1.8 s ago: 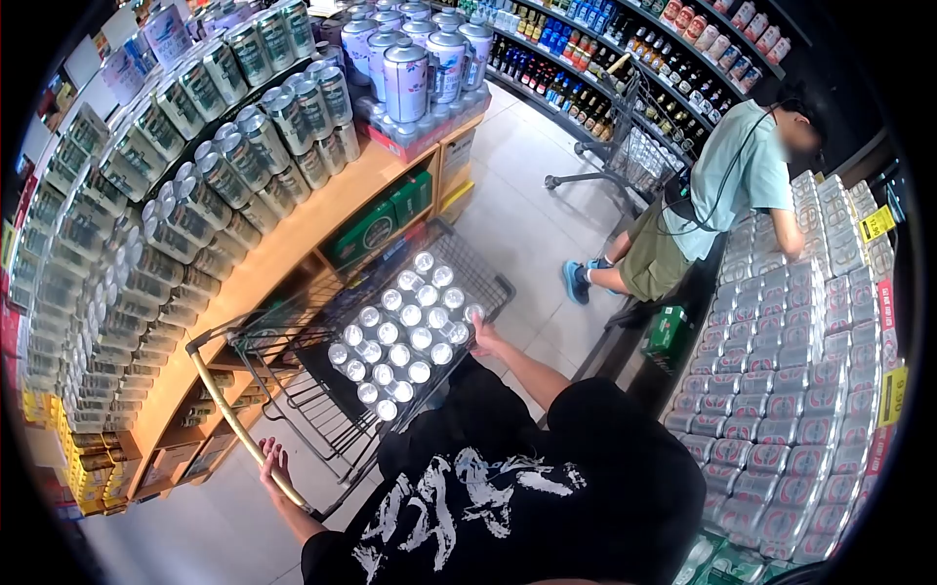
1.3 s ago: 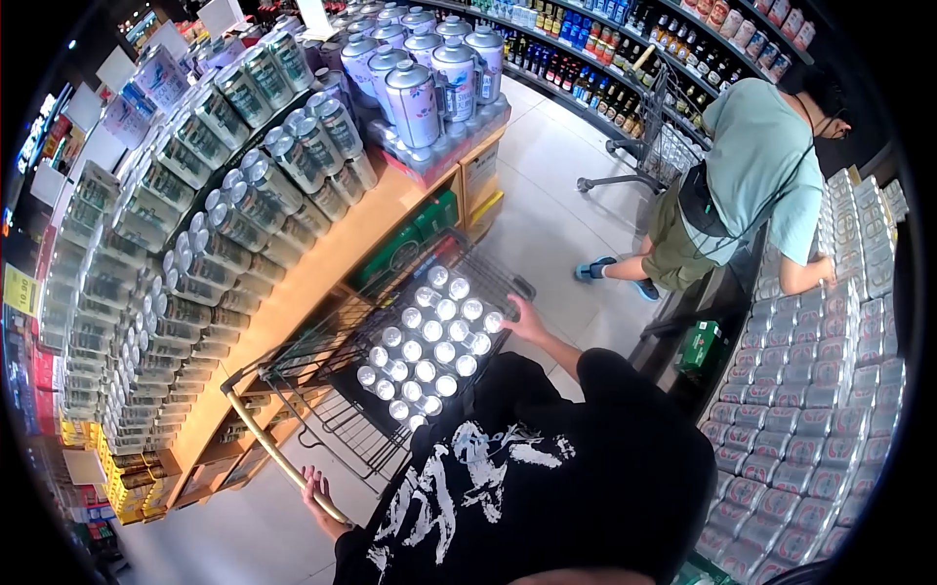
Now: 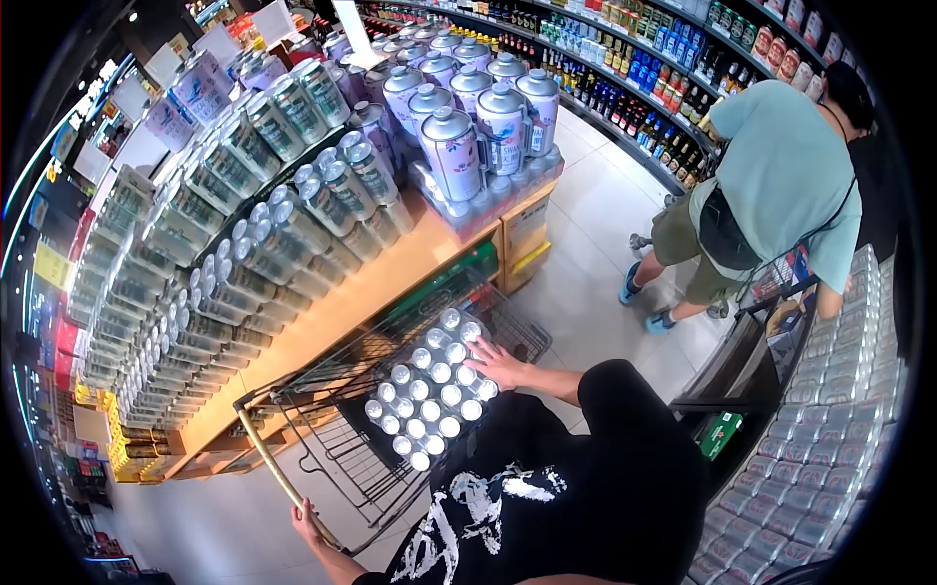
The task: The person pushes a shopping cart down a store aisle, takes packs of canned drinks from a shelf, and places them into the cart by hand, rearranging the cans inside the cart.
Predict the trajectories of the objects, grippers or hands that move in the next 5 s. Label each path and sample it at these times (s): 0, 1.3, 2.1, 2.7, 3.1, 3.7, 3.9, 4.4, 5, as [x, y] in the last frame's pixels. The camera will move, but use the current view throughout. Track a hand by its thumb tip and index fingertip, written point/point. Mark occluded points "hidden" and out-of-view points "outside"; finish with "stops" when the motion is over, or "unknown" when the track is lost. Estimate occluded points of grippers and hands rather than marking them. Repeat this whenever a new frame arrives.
left hand: [305, 500]/[305, 501] [456, 581]/[532, 412] [545, 499]/[514, 489] [322, 471]/[290, 505] [391, 382]/[388, 370] [469, 370]/[461, 372] [482, 381]/[461, 371] [476, 377]/[469, 372] [487, 383]/[471, 373]
right hand: [500, 385]/[467, 360] [496, 380]/[467, 357] [492, 386]/[464, 361] [494, 382]/[463, 360] [495, 380]/[463, 362] [441, 348]/[436, 340] [441, 348]/[435, 341] [438, 356]/[426, 368] [440, 354]/[438, 364]

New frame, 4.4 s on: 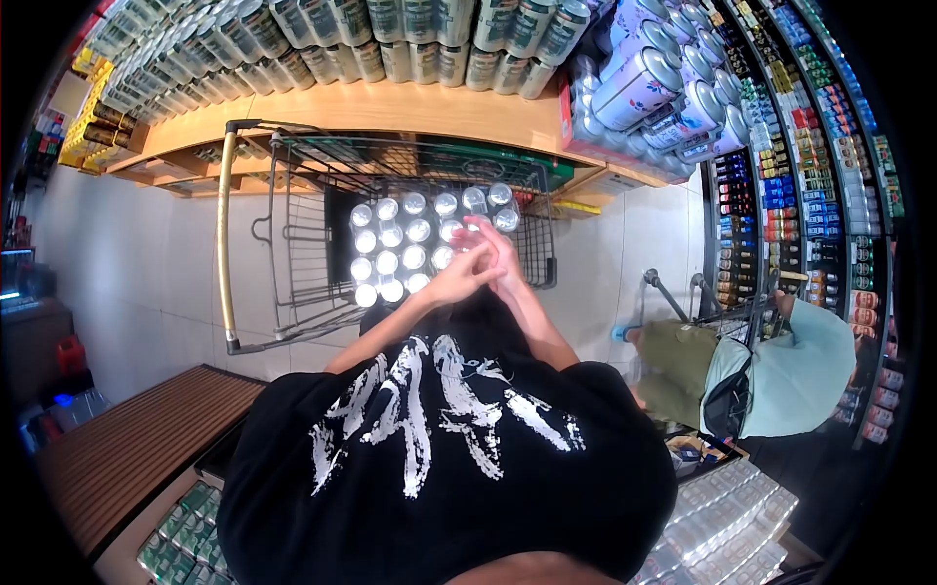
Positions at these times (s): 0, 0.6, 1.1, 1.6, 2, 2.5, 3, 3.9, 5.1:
left hand: [503, 273]/[497, 262] [511, 288]/[500, 265] [515, 288]/[495, 255] [503, 276]/[498, 264] [509, 283]/[500, 265] [508, 280]/[488, 267] [501, 272]/[500, 271] [503, 278]/[486, 276] [446, 224]/[432, 210]
right hand: [488, 226]/[464, 226] [487, 225]/[475, 231] [492, 224]/[474, 224] [497, 226]/[483, 226] [494, 228]/[478, 229] [488, 229]/[473, 229] [492, 234]/[482, 227] [483, 235]/[475, 228] [488, 198]/[513, 186]

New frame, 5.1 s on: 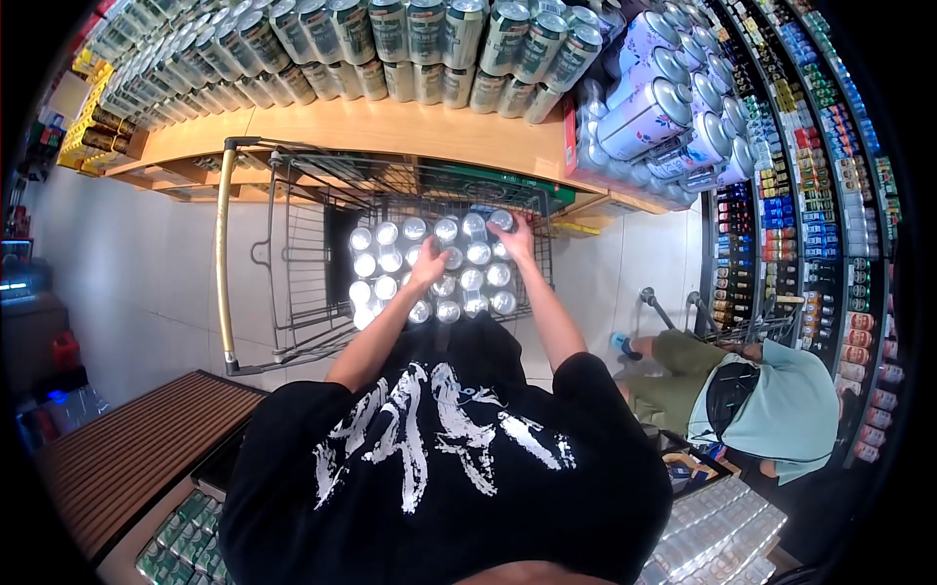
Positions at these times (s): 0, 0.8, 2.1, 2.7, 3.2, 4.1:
six-pack of silver-green cans: [474, 240] [477, 240] [526, 126] [539, 119] stops
left hand: [446, 251]/[433, 235] [457, 251]/[445, 228] [499, 120]/[500, 107] [516, 117]/[510, 102] [471, 206]/[470, 196] [452, 291]/[449, 268]
right hand: [489, 225]/[515, 212] [496, 229]/[514, 216] [556, 112]/[570, 114] [545, 139]/[577, 107] [543, 138]/[582, 117] [504, 272]/[515, 269]

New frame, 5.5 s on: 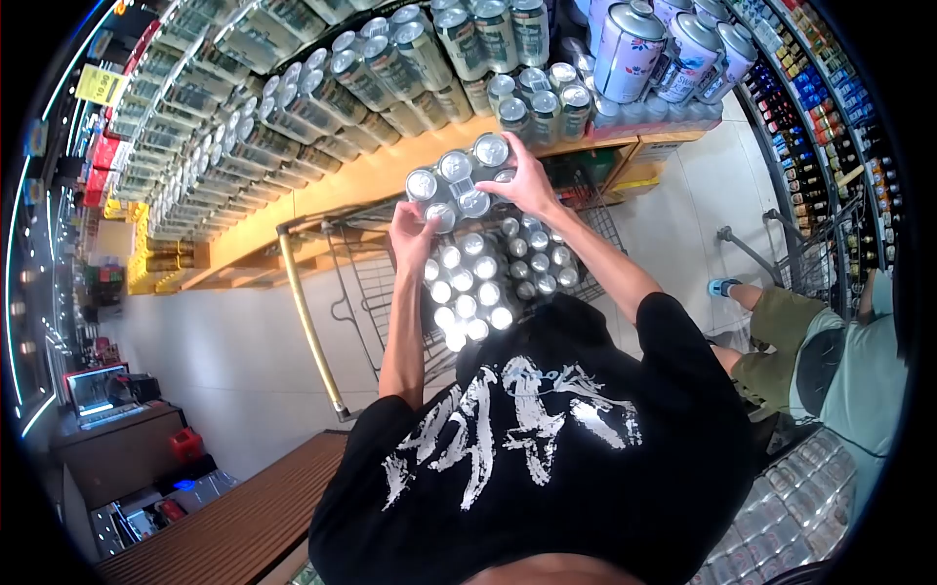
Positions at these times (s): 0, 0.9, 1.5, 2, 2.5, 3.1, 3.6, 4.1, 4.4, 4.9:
metal shopping cart with yellow handle: [448, 284] [448, 284] [448, 284] [448, 284] [448, 284] [448, 284] [455, 291] [449, 299] [442, 313] [432, 341]
six-pack of silver-green cans: [463, 183] [436, 133] [436, 134] [433, 138] [444, 124] [450, 134] stops
left hand: [440, 220]/[421, 217] [407, 145]/[401, 144] [405, 143]/[406, 143] [411, 143]/[402, 139] [454, 139]/[422, 128] [387, 219]/[369, 208] [314, 310]/[314, 320] [306, 317]/[303, 324] [303, 329]/[300, 330] [302, 363]/[299, 365]
right hand: [479, 188]/[507, 134] [452, 134]/[484, 100] [463, 131]/[479, 103] [491, 158]/[499, 132] [503, 133]/[499, 108] [573, 182]/[574, 154] [607, 285]/[612, 270] [586, 303]/[601, 302] [576, 321]/[592, 317] [537, 352]/[566, 332]

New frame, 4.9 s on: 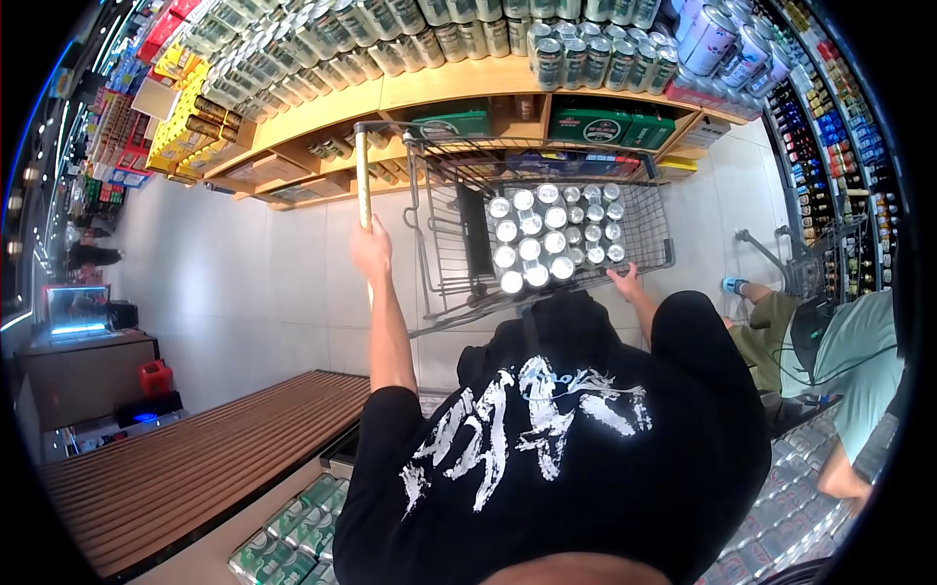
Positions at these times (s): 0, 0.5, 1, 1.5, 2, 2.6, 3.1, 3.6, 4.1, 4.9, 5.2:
metal shopping cart with yellow handle: [515, 231] [503, 232] [490, 216] [464, 201] [446, 198] [421, 176] [441, 201] stops
six-pack of silver-green cans: [527, 212] [527, 212] [527, 212] [527, 212] [527, 212] [527, 212] [462, 193] [455, 199] [462, 142] [486, 70] [488, 67]
left hand: [375, 216]/[364, 223] [361, 225]/[349, 232] [347, 218]/[341, 223] [325, 198]/[316, 206] [309, 189]/[304, 193] [309, 175]/[299, 165] [430, 189]/[412, 181] [430, 185]/[424, 194] [432, 134]/[420, 134] [458, 63]/[449, 62] [459, 56]/[451, 56]
right hand: [604, 270]/[628, 261] [596, 269]/[618, 260] [581, 250]/[610, 242] [583, 222]/[588, 227] [563, 229]/[570, 224] [554, 231]/[559, 223] [461, 171]/[476, 142] [463, 174]/[477, 154] [471, 105]/[483, 97] [495, 47]/[499, 42] [497, 57]/[504, 46]

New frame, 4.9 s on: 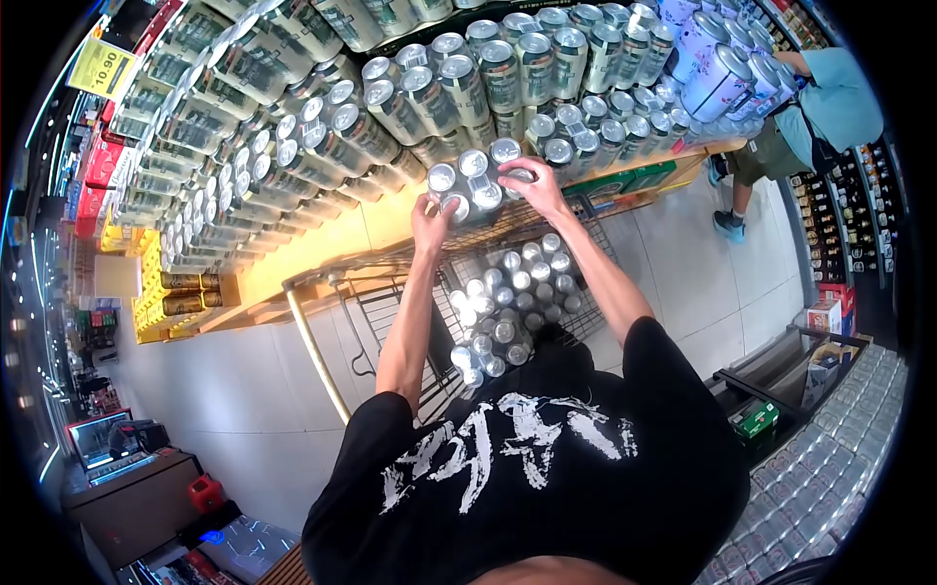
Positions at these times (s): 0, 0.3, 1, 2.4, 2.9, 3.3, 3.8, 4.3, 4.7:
metal shopping cart with yellow handle: [466, 319] [466, 319] [466, 319] [468, 317] [475, 318] [478, 339] [480, 358] [474, 362] [454, 358]
six-pack of silver-green cans: [479, 180] [480, 174] [479, 160] [462, 165] stops
left hand: [456, 201]/[443, 201] [454, 192]/[442, 190] [456, 175]/[443, 176] [331, 362]/[329, 361] [332, 375]/[336, 382] [350, 414]/[352, 417] [367, 444]/[364, 442] [356, 437]/[354, 436] [337, 424]/[341, 428]
right hand: [502, 183]/[503, 172] [501, 185]/[506, 167] [492, 203]/[467, 167] [571, 338]/[574, 329] [550, 350]/[570, 345] [565, 375]/[579, 359] [569, 387]/[582, 370] [558, 392]/[578, 380] [538, 383]/[549, 380]

